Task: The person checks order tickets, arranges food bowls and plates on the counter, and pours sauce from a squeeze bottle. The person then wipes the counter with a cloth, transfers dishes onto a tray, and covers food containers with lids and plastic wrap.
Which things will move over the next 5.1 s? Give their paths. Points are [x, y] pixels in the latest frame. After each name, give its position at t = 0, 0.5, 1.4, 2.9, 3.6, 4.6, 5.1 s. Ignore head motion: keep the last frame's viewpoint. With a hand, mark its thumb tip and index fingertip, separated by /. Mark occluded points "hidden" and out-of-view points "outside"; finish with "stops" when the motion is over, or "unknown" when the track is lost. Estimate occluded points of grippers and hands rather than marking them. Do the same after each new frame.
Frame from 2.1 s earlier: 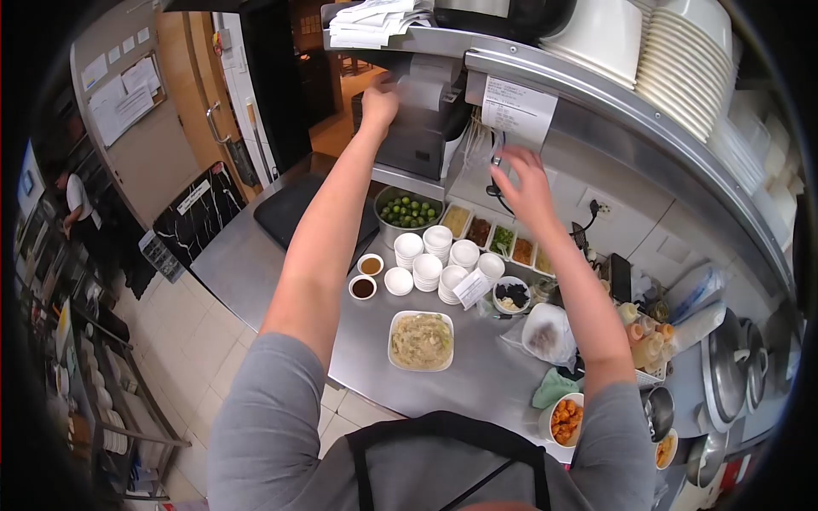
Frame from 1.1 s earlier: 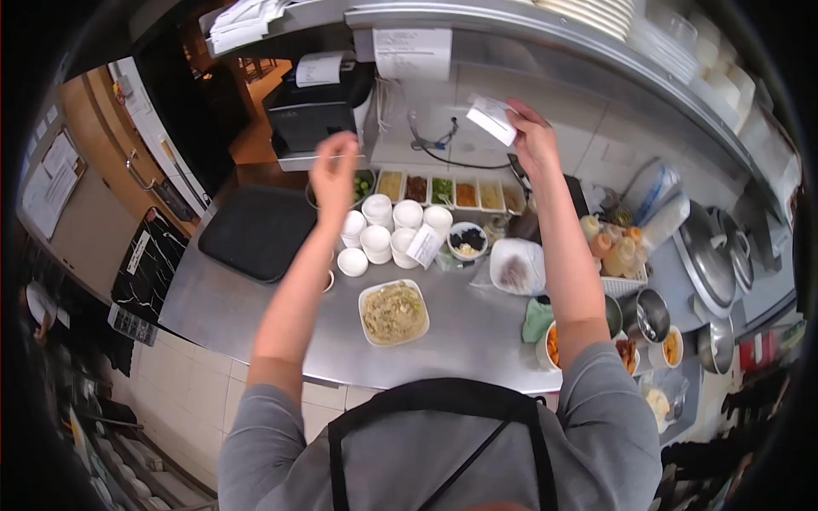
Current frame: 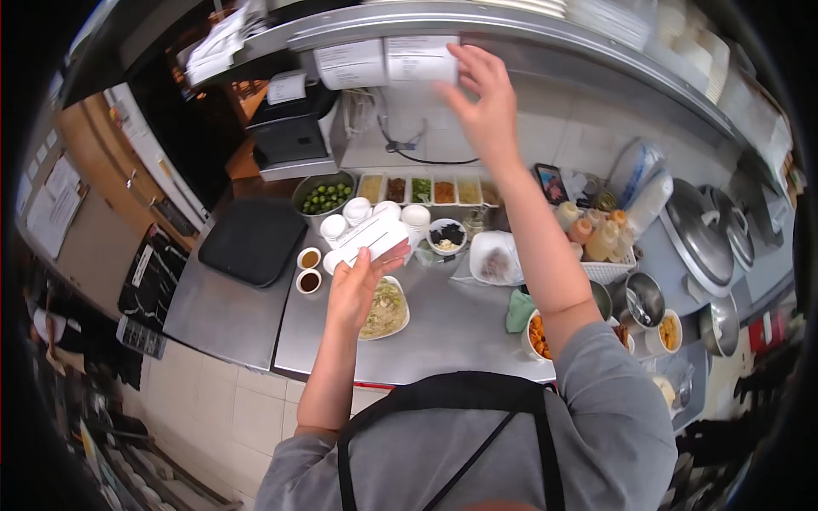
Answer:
white order ticket: [368, 239] [480, 310] outside hidden outside hidden hidden
left hand: [364, 247]/[385, 230] [438, 306]/[489, 298] outside unknown
right hand: [446, 81]/[454, 52] [496, 319]/[503, 287] outside unknown

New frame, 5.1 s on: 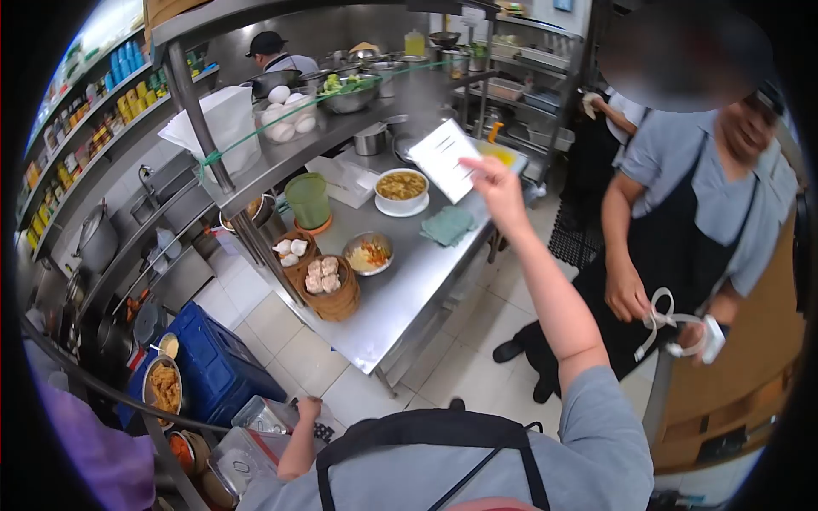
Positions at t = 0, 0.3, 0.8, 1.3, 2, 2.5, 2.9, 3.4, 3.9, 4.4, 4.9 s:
white order ticket: [447, 160] [452, 39] hidden hidden hidden hidden hidden hidden hidden hidden hidden
white order ticket: hidden hidden [317, 405] outside hidden hidden hidden hidden hidden hidden hidden
left hand: [316, 403]/[318, 401] [325, 405]/[324, 396] [302, 418]/[300, 412] outside unknown
right hand: [478, 177]/[465, 159] [458, 56]/[454, 42] [422, 15]/[424, 8] [291, 420]/[256, 415] unknown

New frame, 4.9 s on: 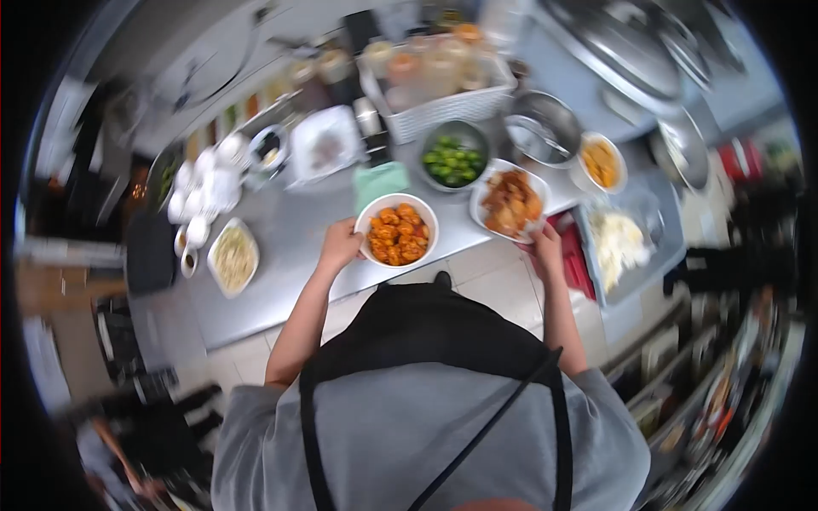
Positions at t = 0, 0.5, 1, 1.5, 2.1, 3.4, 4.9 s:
white paper bowl of orange glazed food: [396, 233] [272, 294] [231, 346] [238, 323] [337, 255] [299, 229] [297, 230]
square white dish of fried chicken: [510, 202] [436, 236] [271, 245] [245, 242] stops
white paper tub of yellow food: [598, 164] [598, 164] [598, 164] [598, 164] [598, 164] [529, 236] [303, 258]
green cloth: [380, 180] [380, 180] [380, 180] [380, 180] [454, 227] [549, 281] [455, 203]
left hand: [356, 234]/[363, 229] [250, 319]/[255, 310] [220, 370]/[222, 362] [215, 340]/[219, 331] [302, 255]/[312, 248] [274, 218]/[269, 212] [221, 265]/[223, 253]
right hand: [532, 231]/[528, 218] [485, 250]/[475, 231] [303, 246]/[300, 237] [310, 210]/[315, 204] [447, 260]/[441, 250] [560, 260]/[560, 254] unknown

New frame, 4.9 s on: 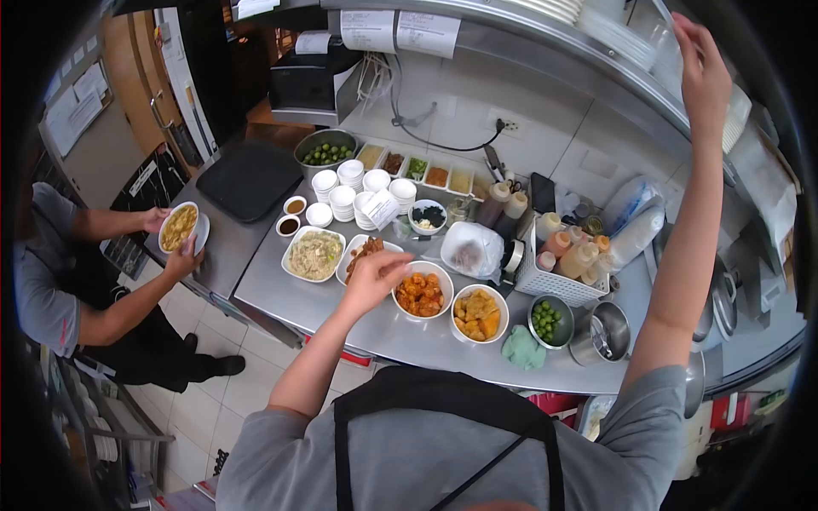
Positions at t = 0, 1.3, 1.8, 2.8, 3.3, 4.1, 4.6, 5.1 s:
white paper tub of yellow food: [478, 314] [489, 329] [485, 330] [476, 326] stops
squeeze bottle of dark sauce: [492, 204] [492, 204] [492, 204] [492, 204] [490, 201] [488, 194] [311, 172] [222, 205]
left hand: [408, 268]/[409, 261] [478, 304]/[481, 298] [489, 301]/[482, 303] [303, 293]/[302, 289] [281, 326]/[280, 321] [276, 347]/[273, 344] [212, 305]/[213, 305] [184, 346]/[186, 352]
right hand: [681, 33]/[676, 19] [516, 320]/[518, 316] [507, 309]/[504, 315] [569, 12]/outside [456, 154]/[462, 139] [480, 180]/[512, 170] [290, 171]/[303, 140] [204, 219]/[197, 208]

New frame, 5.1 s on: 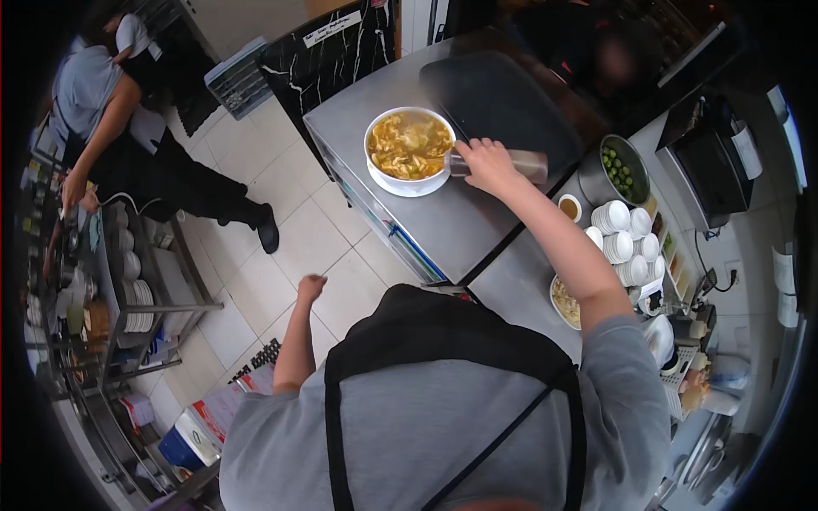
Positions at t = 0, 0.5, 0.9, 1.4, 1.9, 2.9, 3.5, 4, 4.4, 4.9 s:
green cloth: [630, 432] [630, 432] [630, 432] [630, 432] [630, 432] [584, 329] [342, 156] [374, 181] [353, 141] [356, 154]
squeeze bottle of dark sauce: [505, 165] [490, 135] [667, 275] [706, 337] [685, 319] stops
left hand: [325, 278]/[323, 283] [333, 270]/[330, 276] [372, 260]/[367, 262] [414, 300]/[410, 299] [404, 313]/[398, 312] [599, 365]/[627, 333] [334, 148]/[332, 137] [365, 175]/[373, 161] [348, 141]/[349, 131] [361, 177]/[370, 168]
right hand: [474, 172]/[465, 147] [468, 169]/[483, 139] [676, 275]/[691, 265] [715, 330]/[720, 347] [700, 331]/[712, 337] [626, 366]/[625, 362] [445, 166]/[453, 158] stops

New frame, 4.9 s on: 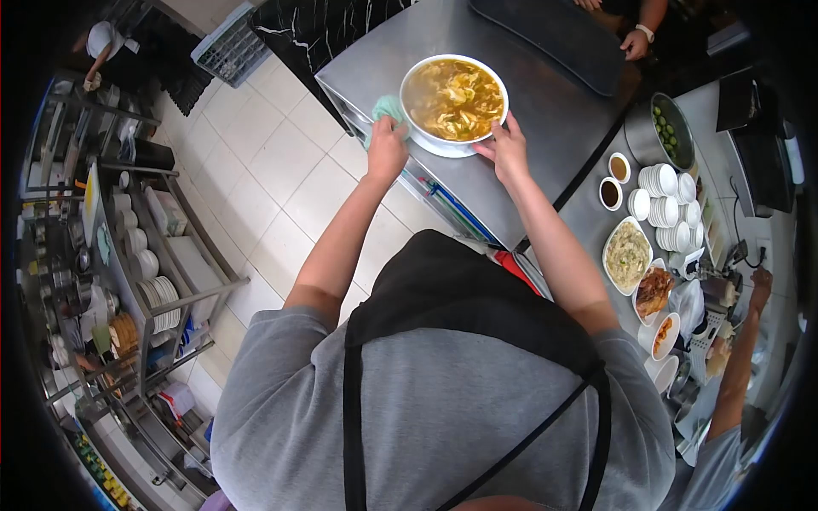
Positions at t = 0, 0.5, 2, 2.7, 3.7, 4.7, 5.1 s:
square white dish of fried chicken: [652, 291] [652, 291] [652, 291] [652, 291] [652, 291] [652, 291] [632, 295]
green cloth: [387, 112] [407, 134] [467, 200] [506, 179] [620, 348] [613, 339] [608, 322]
white bowl of soup on a saucer: [454, 103] [454, 105] [461, 104] [490, 74] [552, 102] stops
square white dish of noodles: [628, 255] [628, 255] [628, 255] [628, 255] [635, 266] [604, 167] [604, 167]
left hand: [398, 140]/[408, 128] [406, 148]/[413, 135] [422, 141]/[423, 137] [453, 107]/[457, 99] [612, 262]/[611, 256] [628, 279]/[625, 267] [618, 281]/[621, 276]
right hand: [494, 121]/[504, 113] [494, 121]/[505, 112] [482, 194]/[475, 179] [517, 207]/[511, 186] [635, 380]/[639, 374] [638, 364]/[644, 364] [637, 339]/[640, 333]

